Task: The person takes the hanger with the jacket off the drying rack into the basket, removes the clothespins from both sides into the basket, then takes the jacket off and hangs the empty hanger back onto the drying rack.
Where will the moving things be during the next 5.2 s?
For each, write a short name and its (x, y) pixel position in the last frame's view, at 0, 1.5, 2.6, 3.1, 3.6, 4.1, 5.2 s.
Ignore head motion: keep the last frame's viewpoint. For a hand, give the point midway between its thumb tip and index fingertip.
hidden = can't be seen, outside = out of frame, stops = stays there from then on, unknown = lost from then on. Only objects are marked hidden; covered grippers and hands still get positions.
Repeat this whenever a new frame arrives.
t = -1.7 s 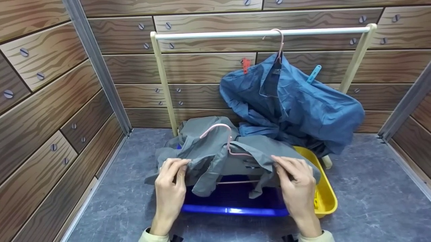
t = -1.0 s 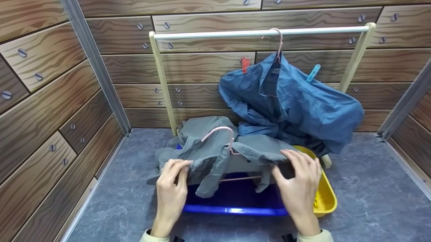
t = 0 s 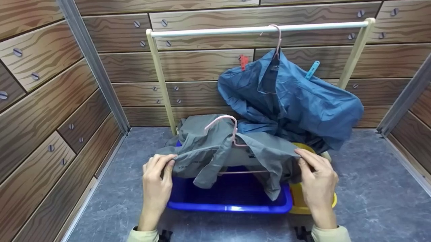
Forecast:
pink wire hanger: (236, 151) (235, 156) (223, 152) (219, 150) stops
left hand: (183, 160) (195, 164) (183, 161) (177, 159) stops
right hand: (301, 155) (273, 160) (304, 155) (304, 157) (309, 158) (305, 159) (312, 160)

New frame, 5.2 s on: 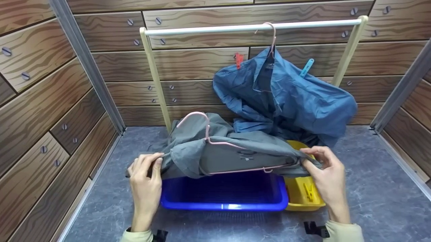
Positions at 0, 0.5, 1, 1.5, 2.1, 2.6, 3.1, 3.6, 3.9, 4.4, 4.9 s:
pink wire hanger: (213, 149) (211, 148) (213, 149) (212, 150) (212, 149) (209, 149) (205, 147) (203, 145) (202, 145) (202, 144) (205, 144)
right hand: (307, 158) (296, 158) (302, 156) (294, 156) (299, 155) (302, 155) (300, 158) (295, 158) (293, 158) (279, 168) (255, 182)

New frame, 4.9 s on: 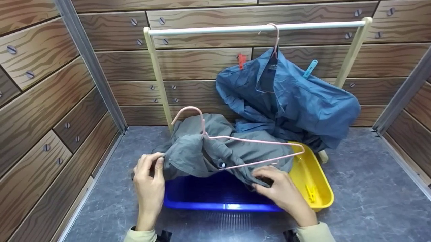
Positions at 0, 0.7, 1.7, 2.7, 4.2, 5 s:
pink wire hanger: (207, 144) (221, 151) (219, 150) (246, 142) (257, 146) (268, 142)
left hand: (172, 158) (181, 161) (208, 158) (195, 162) (196, 159) (191, 159)
right hand: (257, 182) (287, 163) (291, 163) (315, 161) (327, 162) (337, 160)

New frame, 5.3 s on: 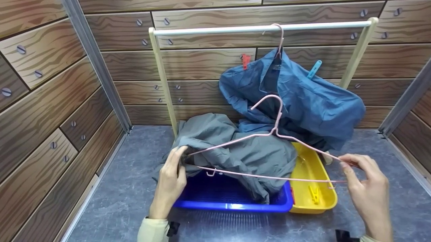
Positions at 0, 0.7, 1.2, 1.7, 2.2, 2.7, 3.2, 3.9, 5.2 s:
pink wire hanger: (273, 143) (270, 145) (273, 146) (278, 145) (278, 141) (273, 140) (266, 140) (262, 137) (260, 140)
left hand: (191, 157) (191, 159) (191, 162) (201, 170) (210, 178) (197, 160) (173, 133) (174, 104) (174, 98)
right hand: (343, 162) (341, 163) (346, 164) (354, 163) (352, 162) (345, 163) (336, 161) (332, 161) (332, 162)

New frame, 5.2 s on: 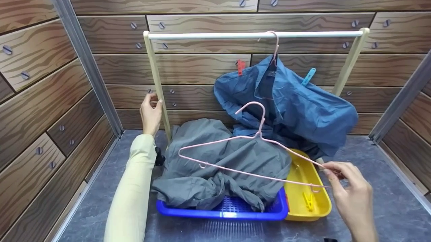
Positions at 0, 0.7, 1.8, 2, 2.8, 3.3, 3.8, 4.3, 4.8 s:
pink wire hanger: (255, 146) (261, 140) (256, 94) (257, 78) (236, 71) (225, 78) (219, 79) stops
left hand: (168, 103) (169, 103) (169, 104) (169, 104) (169, 105) (170, 106) (169, 107) (169, 108) (171, 119)
right hand: (326, 169) (330, 169) (331, 114) (327, 101) (294, 84) (279, 98) (268, 106) (273, 110) (278, 129)

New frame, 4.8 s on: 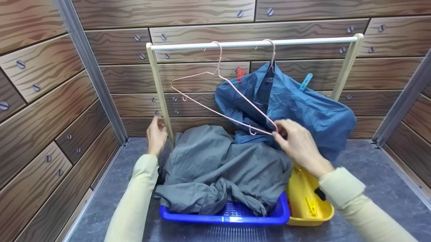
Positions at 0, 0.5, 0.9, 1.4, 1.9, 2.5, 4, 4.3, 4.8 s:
left hand: (173, 126) (179, 145) (181, 161) (183, 168) (173, 180) (172, 177) (207, 194) (206, 199) (197, 182)
right hand: (278, 133) (285, 153) (284, 164) (280, 166) (286, 166) (285, 161) (266, 186) (260, 195) (267, 179)

